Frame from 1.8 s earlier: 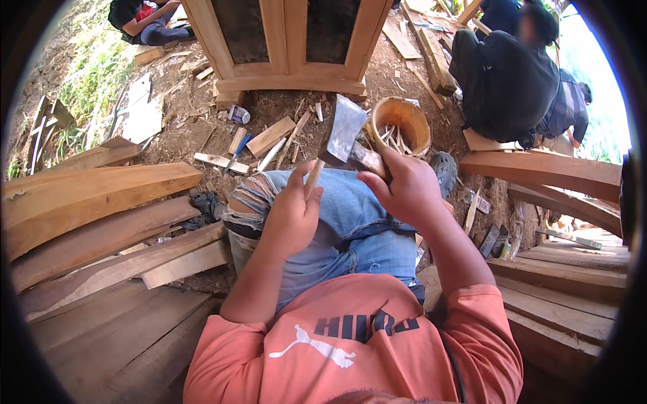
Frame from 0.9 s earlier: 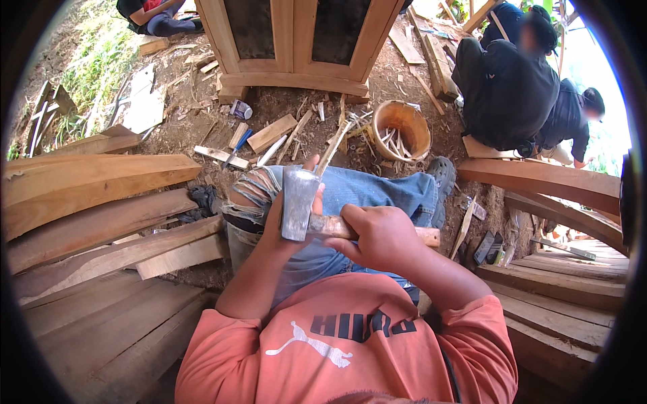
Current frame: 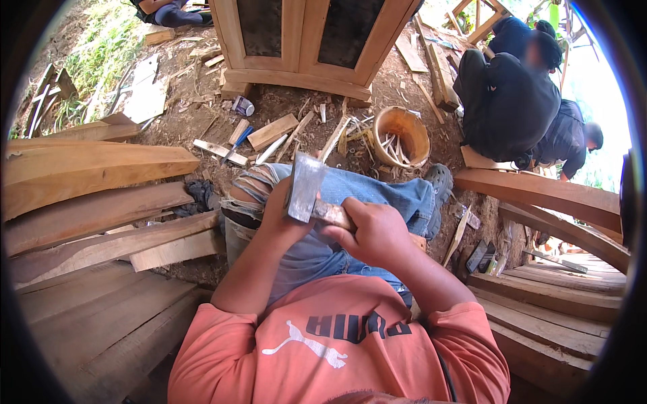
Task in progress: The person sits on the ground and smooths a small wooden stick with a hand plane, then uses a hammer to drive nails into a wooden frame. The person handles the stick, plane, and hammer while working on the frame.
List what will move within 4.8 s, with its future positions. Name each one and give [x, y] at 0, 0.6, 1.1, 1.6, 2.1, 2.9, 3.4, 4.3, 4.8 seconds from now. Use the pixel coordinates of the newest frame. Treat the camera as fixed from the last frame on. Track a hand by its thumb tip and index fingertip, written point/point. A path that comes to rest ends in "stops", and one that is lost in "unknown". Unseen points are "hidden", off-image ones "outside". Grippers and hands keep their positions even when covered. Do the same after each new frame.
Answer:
hatchet with wooden handle: [317, 208] [319, 213] [326, 205] [337, 179] [359, 156] [348, 172] [337, 208] [342, 193] [337, 205]
small pale wooden stick: [330, 144] [330, 149] [335, 145] [315, 166] [326, 166] [324, 166] [339, 151] [343, 144] [342, 151]
left hand: [316, 191]/[316, 179] [315, 191]/[311, 185] [314, 194]/[316, 179] [316, 198]/[314, 183] [317, 190]/[317, 160] [323, 187]/[319, 165] [322, 193]/[322, 173] [319, 188]/[322, 164] [320, 191]/[321, 171]
right hand: [327, 232]/[355, 218] [330, 226]/[358, 211] [338, 218]/[368, 207] [339, 210]/[368, 202] [356, 192]/[383, 188] [349, 203]/[374, 197] [342, 223]/[368, 211] [350, 206]/[375, 198] [345, 214]/[372, 206]

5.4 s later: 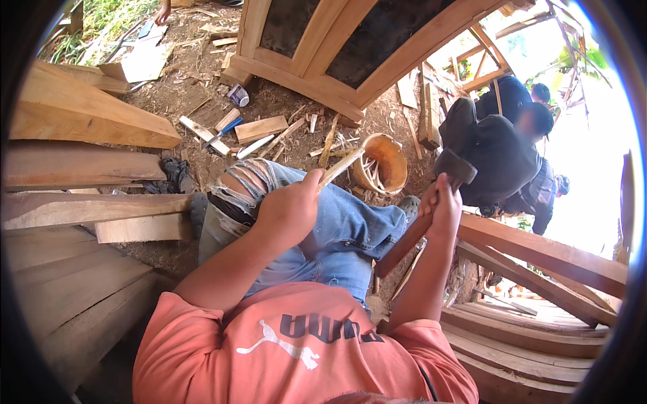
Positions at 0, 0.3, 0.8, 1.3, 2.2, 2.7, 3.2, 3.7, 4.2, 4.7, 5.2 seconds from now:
hatchet with wooden handle: [448, 180] [387, 205] [374, 232] [347, 232] [346, 224] [370, 199] [367, 195] [365, 239] [360, 235] [399, 218] [361, 239]
left hand: [317, 195]/[316, 173] [327, 187]/[323, 170] [334, 190]/[334, 182] [328, 181]/[332, 199] [333, 187]/[334, 199] [333, 189]/[336, 199] [330, 188]/[334, 195] [324, 184]/[332, 181] [327, 185]/[334, 191] [328, 191]/[334, 182] [326, 188]/[339, 193]
right hand: [447, 174]/[439, 186] [376, 205]/[387, 197] [356, 223]/[367, 196] [337, 227]/[343, 189] [345, 211]/[354, 172] [363, 194]/[372, 159] [364, 198]/[367, 158] [357, 229]/[363, 195] [349, 223]/[355, 191] [376, 213]/[388, 188] [352, 235]/[359, 193]

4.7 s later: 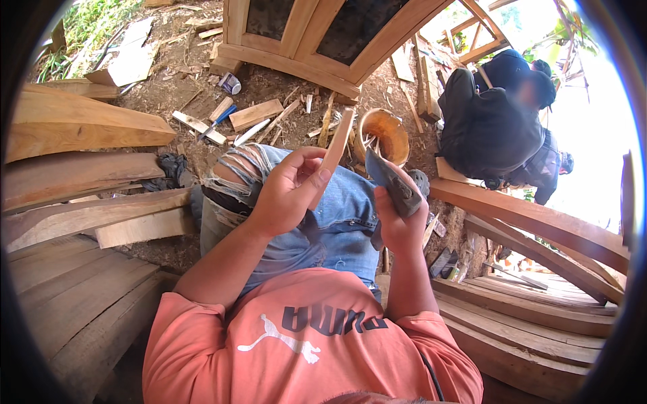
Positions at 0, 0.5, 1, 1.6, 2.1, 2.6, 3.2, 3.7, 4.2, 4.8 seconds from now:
hatchet with wooden handle: [399, 192] [362, 217] [346, 218] [337, 206] [326, 208] [322, 212] [321, 209] [325, 206] [320, 206] [328, 176]
small pale wooden stick: [333, 157] [339, 152] [344, 151] [335, 143] [327, 140] [330, 140] [327, 135] [326, 134] [329, 134] [335, 117]
left hand: [323, 170]/[328, 160] [320, 167]/[335, 171] [325, 169]/[336, 183] [317, 170]/[323, 172] [312, 167]/[318, 167] [308, 169]/[319, 165] [309, 166]/[318, 160] [308, 164]/[318, 162] [311, 165]/[324, 159] [314, 169]/[327, 159]
right hand: [375, 189]/[385, 162] [353, 213]/[355, 169] [344, 219]/[343, 170] [334, 206]/[326, 160] [327, 207]/[315, 163] [327, 211]/[307, 170] [331, 204]/[309, 165] [328, 206]/[311, 161] [333, 198]/[314, 155] [334, 182]/[315, 138]

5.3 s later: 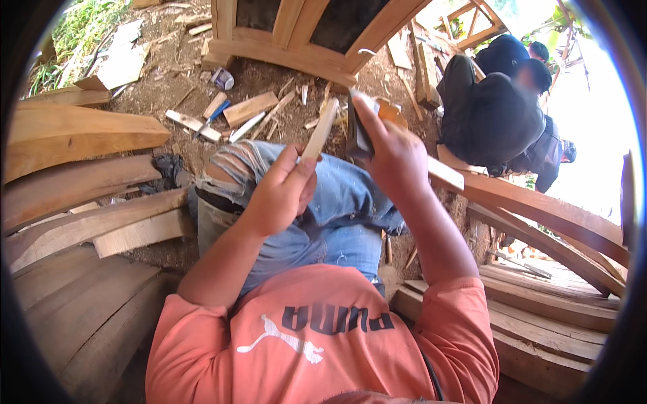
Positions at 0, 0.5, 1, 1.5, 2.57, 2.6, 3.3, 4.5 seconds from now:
hatchet with wooden handle: [359, 139] [330, 210] [318, 202] [314, 220] [365, 169] [377, 165] [355, 212] [339, 195]
small pale wooden stick: [318, 136] [326, 134] [322, 124] [317, 138] [319, 132] [313, 131] [309, 129] [332, 116]
left hand: [310, 155]/[321, 159] [304, 160]/[320, 163] [298, 164]/[312, 159] [300, 175]/[307, 163] [305, 154]/[318, 150] [304, 153]/[317, 149] [300, 152]/[310, 147] [305, 167]/[316, 149]
right hand: [365, 144]/[351, 103] [331, 210]/[317, 166] [328, 201]/[305, 161] [322, 211]/[299, 172] [355, 187]/[357, 139] [364, 182]/[370, 136] [350, 231]/[356, 203] [352, 225]/[380, 196]

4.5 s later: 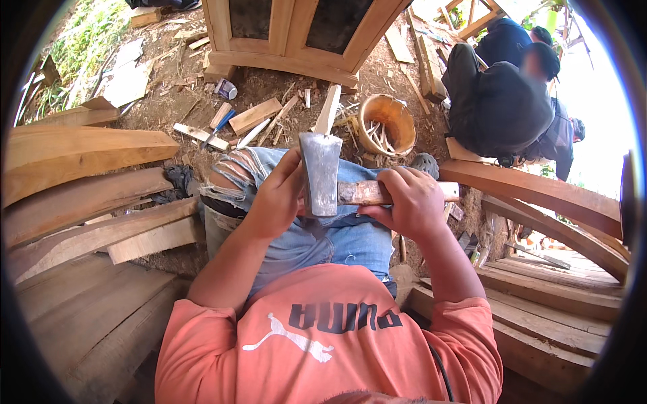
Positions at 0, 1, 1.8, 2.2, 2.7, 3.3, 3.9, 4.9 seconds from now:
hatchet with wooden handle: [339, 193] [324, 204] [397, 169] [404, 174] [418, 143] [439, 150] [423, 177] [435, 157]
small pale wooden stick: [326, 116] [324, 125] [316, 141] [327, 146] [350, 165] [364, 188] [343, 158] [347, 169]
left hand: [302, 167]/[313, 149] [306, 177]/[316, 160] [309, 169]/[314, 160] [318, 174]/[324, 166] [331, 190]/[334, 178] [346, 207]/[347, 201] [319, 175]/[331, 175] [328, 184]/[337, 182]
right hand: [353, 222]/[380, 192] [347, 227]/[376, 199] [390, 197]/[387, 205] [402, 202]/[385, 205] [378, 177]/[380, 178] [388, 174]/[397, 170] [402, 198]/[402, 189] [420, 182]/[415, 188]

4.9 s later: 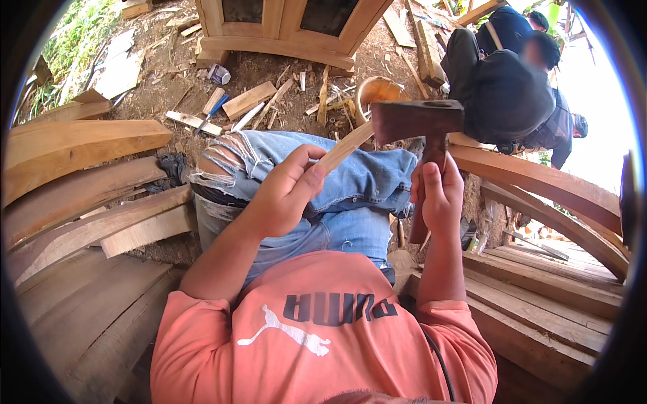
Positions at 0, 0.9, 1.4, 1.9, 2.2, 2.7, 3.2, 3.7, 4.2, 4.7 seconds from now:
hatchet with wooden handle: [434, 138] [411, 152] [424, 149] [422, 129] [397, 131] [349, 144] [393, 156] [384, 178] [367, 193] [406, 179]
small pale wooden stick: [341, 150] [328, 167] [335, 160] [349, 148] [345, 156] [324, 163] [324, 168] [332, 172] [337, 143] [324, 153]
left hand: [321, 167]/[331, 164] [321, 170]/[328, 166] [320, 170]/[332, 167] [331, 180]/[333, 167] [339, 189]/[338, 167] [318, 170]/[315, 154] [311, 175]/[302, 167] [309, 194]/[307, 175] [315, 169]/[331, 161] [304, 171]/[302, 160]
right hand: [419, 164]/[413, 171] [413, 170]/[409, 175] [421, 169]/[412, 174] [378, 161]/[395, 149] [351, 171]/[370, 155] [346, 174]/[362, 157] [376, 185]/[384, 176] [375, 204]/[383, 196] [365, 212]/[374, 195] [402, 199]/[390, 196]

